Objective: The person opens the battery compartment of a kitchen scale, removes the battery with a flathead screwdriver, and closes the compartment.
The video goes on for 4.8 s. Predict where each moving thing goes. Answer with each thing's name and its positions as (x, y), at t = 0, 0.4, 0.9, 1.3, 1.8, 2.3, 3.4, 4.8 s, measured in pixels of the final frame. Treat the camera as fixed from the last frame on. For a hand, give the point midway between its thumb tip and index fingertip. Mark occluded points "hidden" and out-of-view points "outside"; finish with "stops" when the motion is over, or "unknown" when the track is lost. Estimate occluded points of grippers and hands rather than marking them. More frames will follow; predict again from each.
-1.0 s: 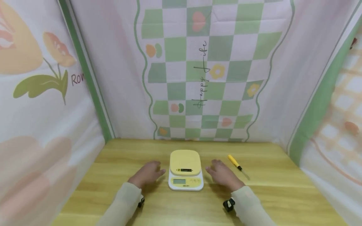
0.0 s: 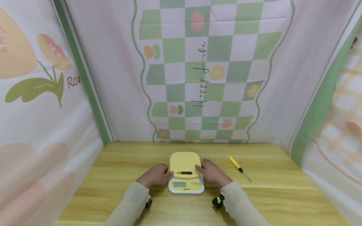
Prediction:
left hand: (179, 173) (180, 171) (180, 169) (182, 169) (183, 167) (183, 163) (182, 166) (181, 162)
right hand: (206, 164) (204, 169) (206, 165) (205, 164) (204, 162) (207, 160) (209, 161) (213, 161)

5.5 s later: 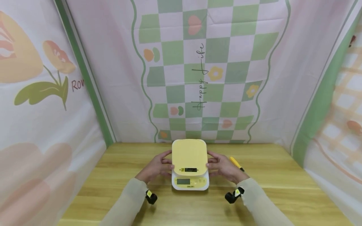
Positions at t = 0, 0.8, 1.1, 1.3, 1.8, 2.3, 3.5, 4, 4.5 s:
yellow and white kitchen scale: (190, 164) (190, 160) (190, 159) (190, 158) (191, 156) (192, 160) (193, 169) (193, 169) (193, 173)
left hand: (181, 158) (180, 154) (181, 154) (181, 155) (182, 158) (184, 164) (186, 172) (187, 172) (190, 176)
right hand: (214, 158) (214, 154) (213, 154) (213, 155) (212, 159) (215, 162) (210, 171) (210, 171) (210, 176)

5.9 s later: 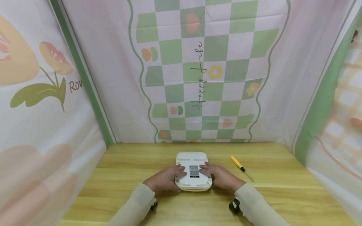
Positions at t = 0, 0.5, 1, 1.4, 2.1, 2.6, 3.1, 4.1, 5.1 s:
left hand: (191, 182) (192, 183) (192, 185) (192, 185) (191, 182) (184, 171) (181, 165) (185, 156) (188, 155)
right hand: (213, 176) (212, 176) (212, 178) (212, 179) (214, 175) (215, 171) (218, 166) (219, 179) (215, 187)

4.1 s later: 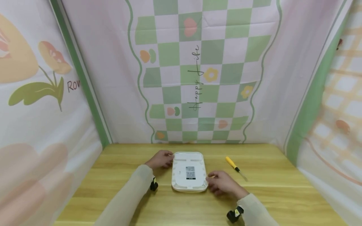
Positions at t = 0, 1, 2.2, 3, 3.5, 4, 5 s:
white battery compartment cover: (180, 178) (180, 178) (180, 179) (181, 181) (183, 182) (185, 183) (188, 187)
left hand: (182, 156) (184, 156) (183, 158) (180, 158) (180, 162) (180, 163) (178, 167)
right hand: (214, 178) (211, 186) (213, 185) (214, 183) (214, 181) (214, 180) (216, 177)

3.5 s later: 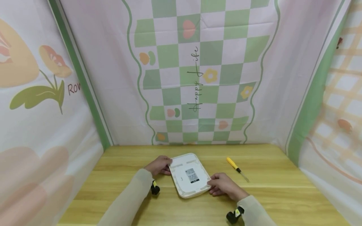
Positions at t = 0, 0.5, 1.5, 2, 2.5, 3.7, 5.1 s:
white battery compartment cover: (184, 183) (185, 185) (189, 188) (191, 190) (194, 191) (199, 190) (200, 188)
left hand: (181, 163) (180, 164) (179, 168) (178, 170) (177, 174) (176, 184) (175, 187)
right hand: (215, 182) (215, 181) (216, 178) (217, 176) (217, 175) (215, 169) (213, 168)

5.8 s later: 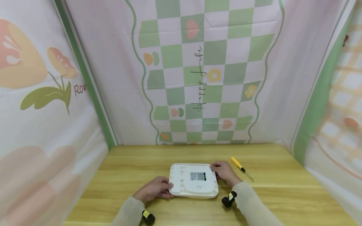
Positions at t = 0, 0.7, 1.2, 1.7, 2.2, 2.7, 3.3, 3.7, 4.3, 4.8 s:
left hand: (180, 186) (181, 185) (179, 175) stops
right hand: (218, 167) (218, 167) (218, 167) (213, 177) (206, 184) stops

